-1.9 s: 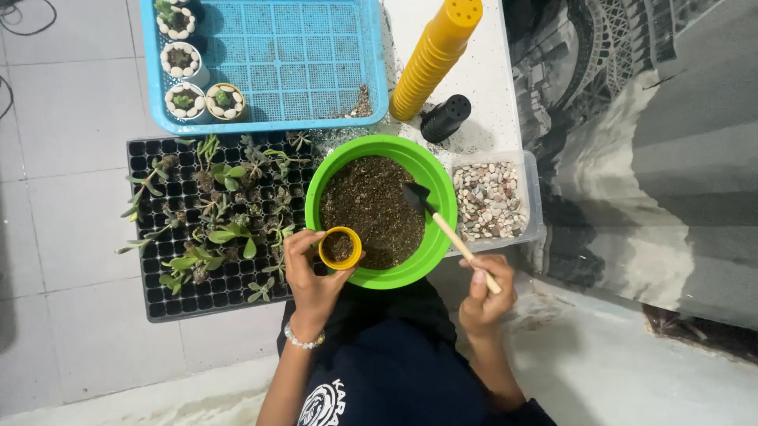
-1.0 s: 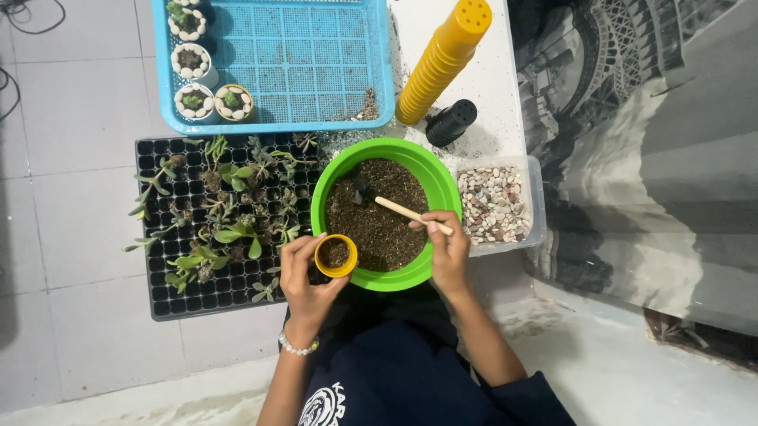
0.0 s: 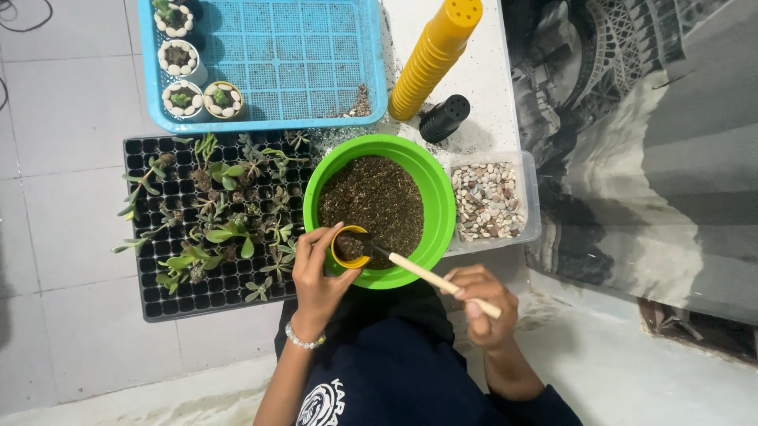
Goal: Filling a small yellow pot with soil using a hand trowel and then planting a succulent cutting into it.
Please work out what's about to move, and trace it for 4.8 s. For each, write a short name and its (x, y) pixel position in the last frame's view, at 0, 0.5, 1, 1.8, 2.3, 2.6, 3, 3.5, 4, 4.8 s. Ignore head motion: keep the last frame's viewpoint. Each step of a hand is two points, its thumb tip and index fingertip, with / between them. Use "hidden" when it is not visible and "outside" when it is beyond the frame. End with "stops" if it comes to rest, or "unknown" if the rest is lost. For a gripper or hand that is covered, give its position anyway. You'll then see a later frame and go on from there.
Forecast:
small yellow pot: (352, 247) (352, 249) (316, 248) (324, 248) (351, 244) (353, 245) (356, 250) (355, 250) (327, 244) (332, 243)
small wooden-handled black trowel: (420, 272) (449, 242) (408, 218) (417, 217) (433, 249) (418, 278) (445, 241) (444, 249) (440, 244) (441, 244)
left hand: (362, 254)/(339, 224) (363, 256)/(338, 223) (336, 252)/(298, 223) (344, 252)/(306, 222) (363, 251)/(335, 218) (363, 258)/(338, 220) (364, 258)/(340, 222) (366, 259)/(343, 224) (346, 248)/(313, 219) (351, 249)/(316, 217)
right hand: (466, 301)/(453, 297) (488, 294)/(473, 288) (438, 243)/(425, 237) (465, 220)/(453, 217) (499, 258)/(480, 256) (455, 317)/(453, 309) (487, 282)/(473, 276) (498, 270)/(484, 267) (471, 261)/(461, 259) (497, 245)/(484, 244)

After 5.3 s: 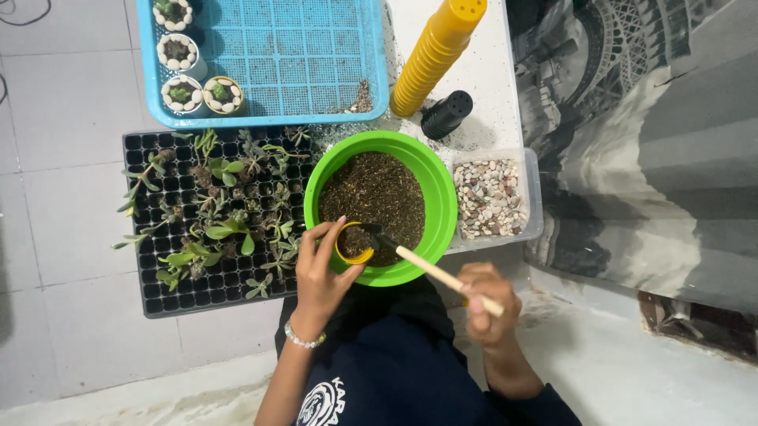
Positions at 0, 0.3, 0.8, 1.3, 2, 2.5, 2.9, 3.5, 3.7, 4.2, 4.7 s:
small yellow pot: (355, 243) (354, 243) (354, 245) (308, 240) (313, 242) (353, 241) (355, 241) (360, 251) (357, 251) (314, 239) (309, 242)
small wooden-handled black trowel: (426, 267) (425, 280) (432, 248) (406, 236) (419, 228) (432, 257) (417, 275) (430, 244) (434, 253) (421, 237) (400, 240)
left hand: (365, 254)/(342, 218) (362, 261)/(341, 218) (367, 255)/(344, 222) (334, 241)/(287, 224) (338, 244)/(293, 223) (370, 251)/(341, 222) (365, 255)/(340, 220) (371, 260)/(350, 220) (372, 257)/(344, 228) (338, 241)/(298, 217) (334, 245)/(290, 221)
right hand: (473, 298)/(464, 290) (461, 330)/(463, 321) (489, 268)/(479, 265) (439, 257)/(430, 255) (470, 237)/(460, 233) (492, 273)/(480, 270) (455, 314)/(458, 308) (488, 263)/(476, 261) (490, 277)/(479, 275) (454, 259)/(446, 256) (432, 252)/(424, 248)

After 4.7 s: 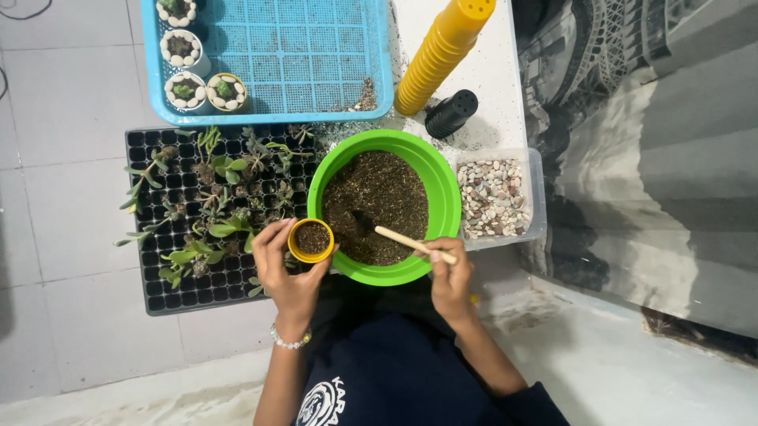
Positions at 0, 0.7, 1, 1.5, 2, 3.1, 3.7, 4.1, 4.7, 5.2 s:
small yellow pot: (311, 240) (346, 243) (353, 244) (354, 246) (360, 251) (318, 238) (352, 241) (355, 241) (357, 245) (328, 242)
small wooden-handled black trowel: (402, 239) (446, 245) (422, 274) (443, 248) (429, 239) (430, 237) (427, 254) (420, 274) (440, 247) (422, 243)
left hand: (336, 244)/(293, 219) (363, 251)/(333, 221) (365, 253)/(340, 222) (368, 255)/(343, 223) (372, 258)/(350, 225) (342, 242)/(301, 219) (366, 251)/(338, 219) (362, 255)/(340, 219) (374, 256)/(344, 227) (354, 246)/(308, 229)
right hand: (434, 251)/(426, 247) (515, 260)/(501, 256) (466, 301)/(462, 300) (489, 297)/(477, 295) (491, 256)/(481, 252) (482, 243)/(472, 238) (483, 275)/(473, 273) (456, 320)/(458, 312) (487, 272)/(474, 269) (455, 268)/(444, 265)

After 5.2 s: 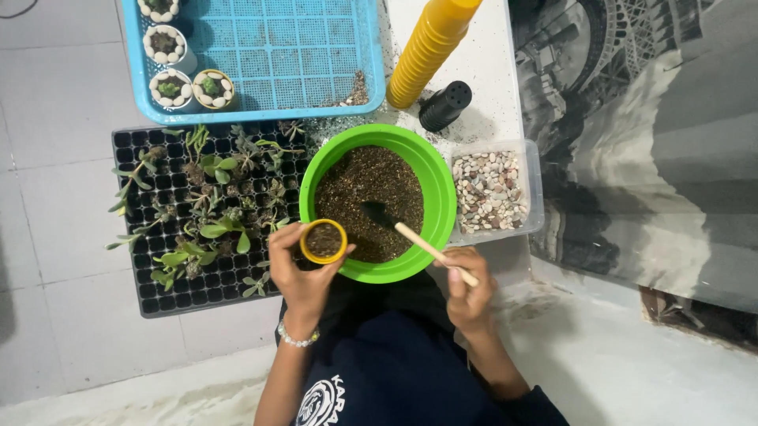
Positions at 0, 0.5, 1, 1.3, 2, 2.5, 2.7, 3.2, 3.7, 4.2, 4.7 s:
small yellow pot: (323, 241) (300, 242) (336, 240) (353, 240) (352, 242) (356, 248) (360, 249) (356, 248) (339, 247) (344, 243) (306, 241)
small wooden-handled black trowel: (419, 241) (396, 241) (451, 240) (430, 254) (427, 262) (440, 235) (444, 227) (431, 247) (428, 267) (432, 241) (392, 242)
left hand: (350, 245)/(303, 229) (326, 241)/(276, 225) (357, 248)/(319, 219) (370, 253)/(337, 220) (370, 253)/(338, 222) (372, 257)/(345, 225) (374, 258)/(350, 225) (374, 258)/(341, 233) (367, 255)/(320, 239) (359, 252)/(330, 219) (328, 246)/(286, 219)
right hand: (453, 267)/(442, 263) (434, 250)/(423, 248) (515, 257)/(501, 253) (487, 273)/(475, 271) (479, 295)/(470, 291) (480, 279)/(470, 272) (495, 264)/(486, 259) (485, 270)/(472, 268) (477, 293)/(467, 287) (483, 261)/(468, 255) (420, 255)/(410, 254)

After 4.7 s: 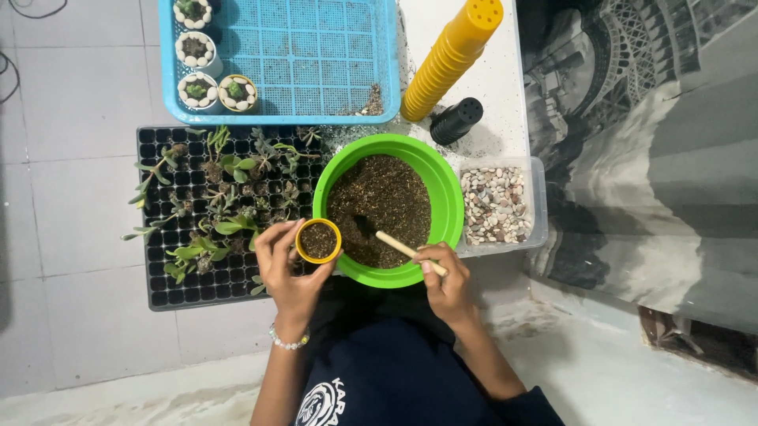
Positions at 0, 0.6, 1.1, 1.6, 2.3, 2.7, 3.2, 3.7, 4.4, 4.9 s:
small yellow pot: (317, 240) (335, 242) (359, 246) (359, 246) (366, 249) (367, 250) (336, 240) (319, 241) (324, 241) (326, 241)
small wooden-handled black trowel: (399, 246) (449, 244) (436, 267) (431, 277) (442, 264) (449, 258) (424, 257) (401, 245) (439, 243) (404, 250)
left hand: (338, 247)/(299, 218) (353, 251)/(319, 219) (372, 256)/(344, 222) (367, 262)/(346, 225) (379, 262)/(353, 229) (382, 262)/(354, 229) (358, 247)/(316, 228) (343, 246)/(299, 229) (346, 247)/(305, 227) (345, 247)/(305, 227)
right hand: (426, 259)/(417, 259) (510, 254)/(495, 251) (490, 294)/(476, 291) (484, 306)/(477, 299) (493, 299)/(488, 291) (507, 286)/(492, 282) (461, 274)/(449, 272) (431, 259)/(420, 256) (473, 261)/(462, 259) (440, 260)/(427, 260)

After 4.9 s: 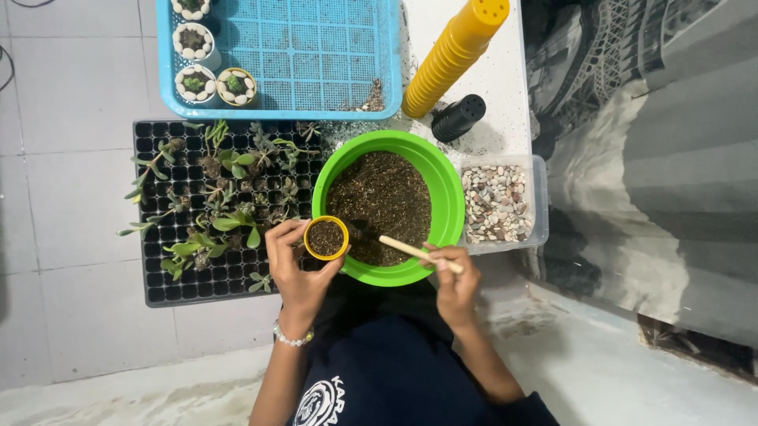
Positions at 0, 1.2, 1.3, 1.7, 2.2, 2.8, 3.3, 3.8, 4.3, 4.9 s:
small yellow pot: (327, 238) (359, 240) (359, 240) (359, 241) (366, 243) (350, 238) (337, 241) (345, 248) (341, 257) (339, 264)
small wooden-handled black trowel: (405, 247) (437, 265) (430, 267) (452, 250) (444, 245) (431, 267) (420, 235) stops
left hand: (346, 244)/(306, 224) (373, 250)/(341, 222) (373, 250)/(343, 222) (375, 251)/(343, 224) (379, 255)/(354, 222) (371, 245)/(330, 226) (362, 247)/(316, 230) (364, 255)/(326, 237) (361, 265)/(322, 247) (361, 270)/(319, 251)
right hand: (441, 258)/(428, 258) (493, 289)/(481, 288) (485, 299)/(473, 296) (495, 295)/(485, 288) (504, 268)/(491, 265) (480, 305)/(473, 297) (462, 245)/(467, 233) (579, 373)/(545, 321) outside (379, 278)/(414, 233)

